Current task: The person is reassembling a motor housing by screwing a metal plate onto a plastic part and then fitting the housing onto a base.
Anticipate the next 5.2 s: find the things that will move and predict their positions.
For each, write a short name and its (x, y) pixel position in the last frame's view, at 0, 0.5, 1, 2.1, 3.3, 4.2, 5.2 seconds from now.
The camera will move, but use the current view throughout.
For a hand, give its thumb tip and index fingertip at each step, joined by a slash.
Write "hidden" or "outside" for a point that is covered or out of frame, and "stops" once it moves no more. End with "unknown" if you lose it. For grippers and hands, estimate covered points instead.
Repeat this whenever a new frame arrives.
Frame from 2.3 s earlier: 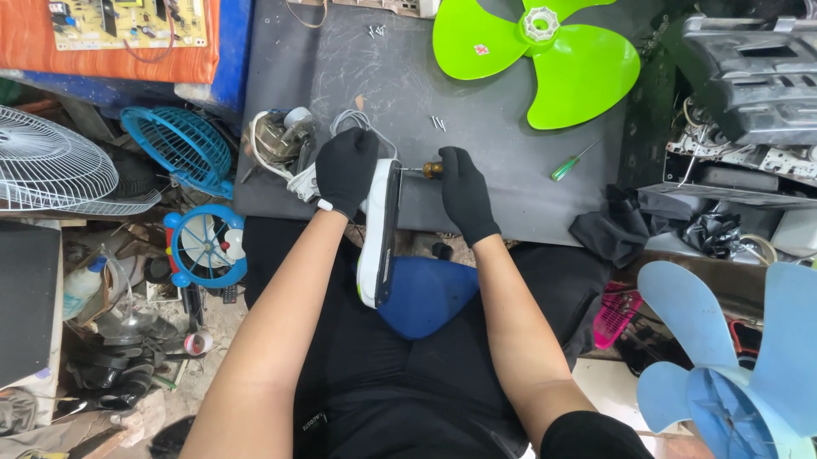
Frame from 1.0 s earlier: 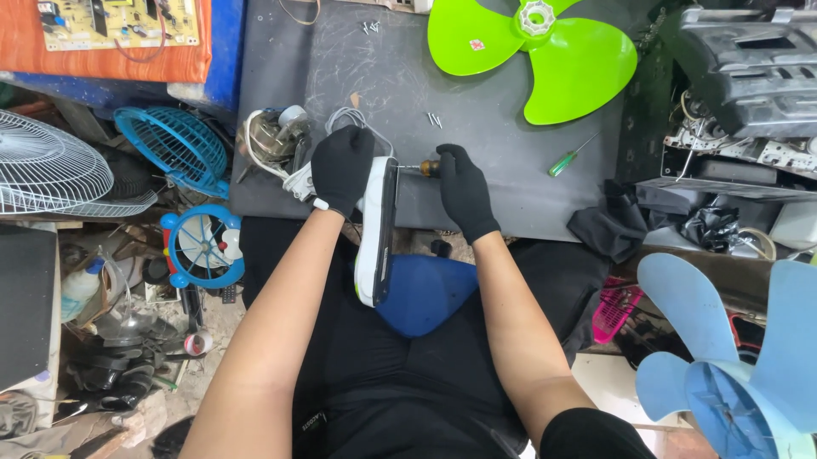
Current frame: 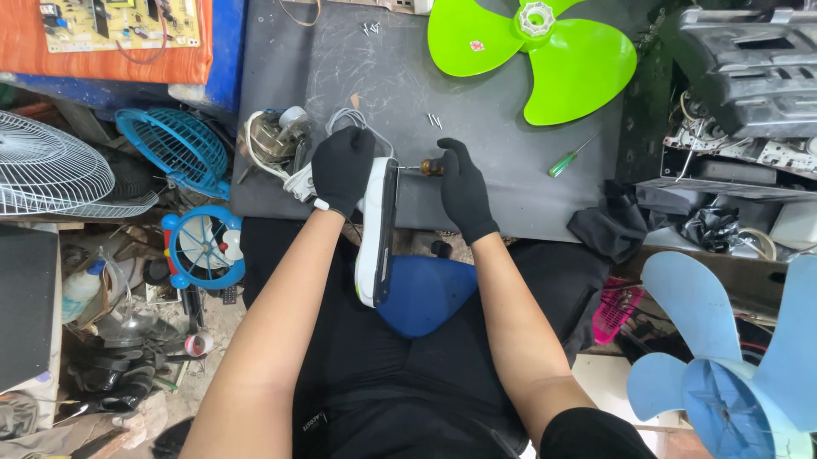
stubby amber and black screwdriver: (428, 167) (428, 167) (427, 168) (431, 166) (434, 149) stops
right hand: (451, 150)/(442, 137) (451, 146)/(440, 140) (444, 157)/(438, 143) (439, 157)/(441, 152) (415, 163)/(423, 180) (404, 162)/(408, 178) (402, 163)/(405, 177)

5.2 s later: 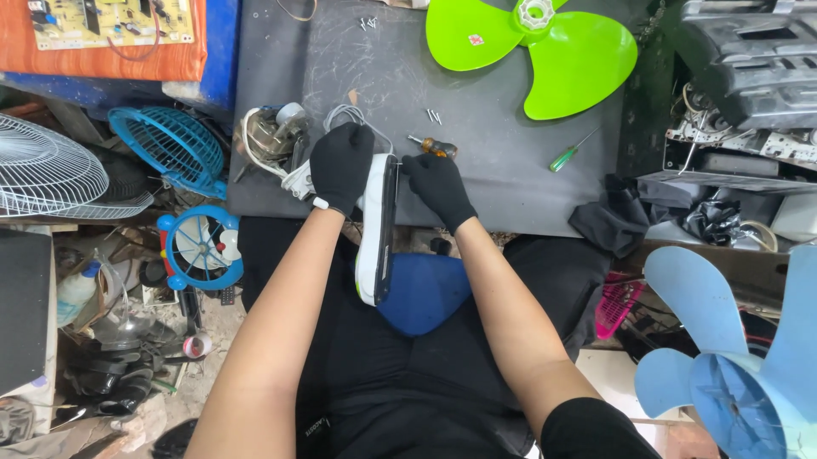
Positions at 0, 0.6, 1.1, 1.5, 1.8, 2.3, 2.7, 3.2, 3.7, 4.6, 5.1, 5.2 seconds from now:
small metal plate with holes: hidden hidden hidden hidden hidden hidden hidden hidden (403, 181) (434, 157) (475, 169) (480, 166)
left hand: (359, 123)/(363, 146) (361, 125)/(362, 147) (363, 125)/(361, 147) (360, 125)/(362, 147) (362, 127)/(361, 147) (361, 124)/(362, 146) (364, 125)/(362, 146) (359, 124)/(363, 148) (363, 126)/(362, 148) (366, 127)/(364, 146) (381, 140)/(381, 135) (376, 142)/(377, 132)
right hand: (402, 161)/(405, 175) (401, 163)/(406, 175) (404, 164)/(406, 170) (402, 156)/(403, 173) (401, 162)/(404, 173) (399, 162)/(405, 172) (405, 165)/(407, 168) (403, 163)/(409, 162) (414, 164)/(415, 166) (456, 153)/(446, 151) (480, 172)/(471, 171) (483, 169)/(474, 170)

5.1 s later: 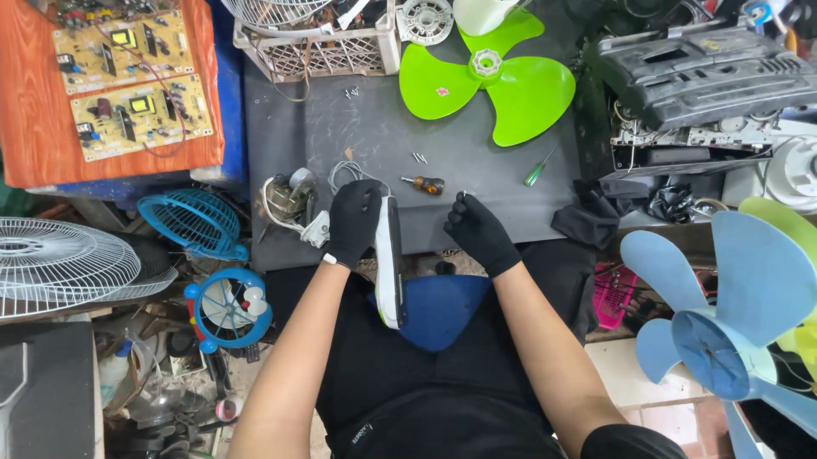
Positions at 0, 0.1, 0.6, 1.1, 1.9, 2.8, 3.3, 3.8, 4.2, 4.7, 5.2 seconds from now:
white fan stand with black base and motor: (386, 238) (383, 239) (296, 204) stops
small metal plate with holes: (461, 195) (464, 192) (442, 190) (419, 225) (424, 212) (415, 202) (400, 209) (385, 218) (385, 223) (367, 231) (370, 233)
left hand: (379, 186)/(379, 182) (376, 189)/(376, 181) (404, 246)/(412, 244) (402, 217)/(411, 219) (417, 216)/(410, 228) (405, 217)/(400, 211) (400, 218)/(393, 220) (398, 211)/(392, 205) (394, 215)/(391, 210) (375, 226)/(371, 220) (376, 230)/(374, 223)
right hand: (465, 197)/(458, 198) (468, 194)/(460, 196) (450, 200)/(441, 203) (430, 230)/(426, 240) (442, 200)/(437, 198) (437, 184)/(424, 181) (418, 197)/(412, 193) (396, 206)/(398, 201) (398, 216)/(399, 216) (430, 166)/(426, 156) (422, 162)/(421, 151)

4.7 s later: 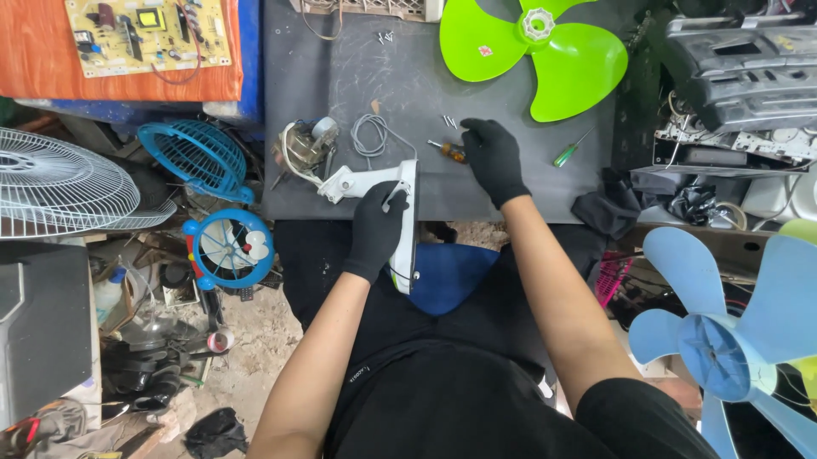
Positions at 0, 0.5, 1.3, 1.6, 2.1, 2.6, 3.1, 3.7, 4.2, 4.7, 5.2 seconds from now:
small metal plate with holes: (396, 195) (398, 197) (415, 202) (416, 204) (411, 205) (415, 206) (410, 199) hidden hidden hidden (457, 200)
small silver screw: hidden (453, 120) (424, 188) hidden hidden hidden hidden (425, 191) (433, 186) (444, 185) hidden
left hand: (405, 191)/(400, 184) (404, 195)/(402, 187) (420, 193)/(424, 193) (428, 199)/(426, 196) (421, 198)/(419, 202) (415, 189)/(415, 187) (410, 189)/(411, 187) (421, 195)/(419, 194) (430, 191)/(427, 189) (442, 193)/(442, 177) (453, 205)/(458, 190)
right hand: (467, 134)/(464, 122) (456, 126)/(456, 114) (427, 174)/(426, 176) (431, 179)/(427, 182) (422, 189)/(415, 182) (417, 200)/(413, 187) (419, 202)/(421, 179) (426, 192)/(429, 187) (434, 193)/(434, 194) (451, 182)/(440, 187) (459, 189)/(447, 195)

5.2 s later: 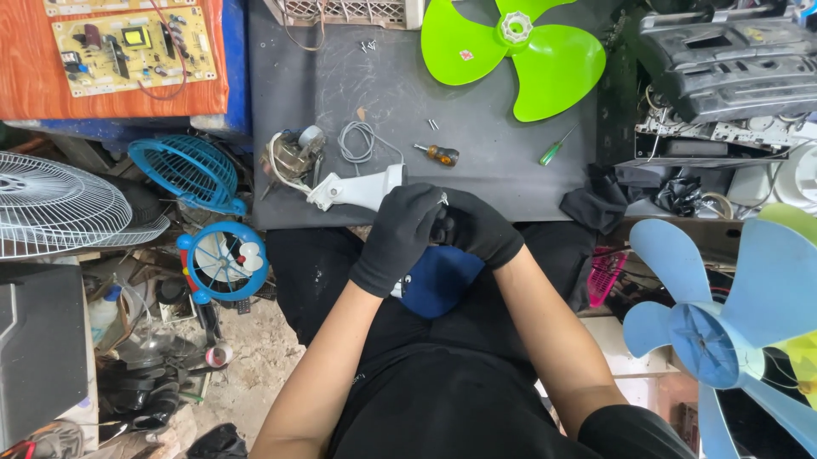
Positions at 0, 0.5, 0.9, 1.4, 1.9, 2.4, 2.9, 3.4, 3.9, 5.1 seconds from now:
small metal plate with holes: (443, 200) (436, 205) (422, 210) (404, 199) (413, 200) (423, 210) (433, 225) (427, 218) (386, 195) (369, 191)
left hand: (439, 205)/(443, 190) (442, 210)/(440, 191) (439, 212)/(424, 181) (413, 199)/(400, 173) (424, 201)/(415, 180) (409, 208)/(409, 210) (427, 218)/(437, 221) (421, 213)/(434, 212) (373, 196)/(393, 186) (357, 197)/(374, 181)
right hand: (446, 190)/(434, 196) (444, 198)/(431, 203) (431, 198)/(422, 198) (446, 168)/(435, 171) (434, 182)/(432, 187) (441, 186)/(441, 188) (435, 192)/(433, 189) (429, 172)/(424, 175) (445, 124)/(448, 112) (437, 119)/(440, 117)

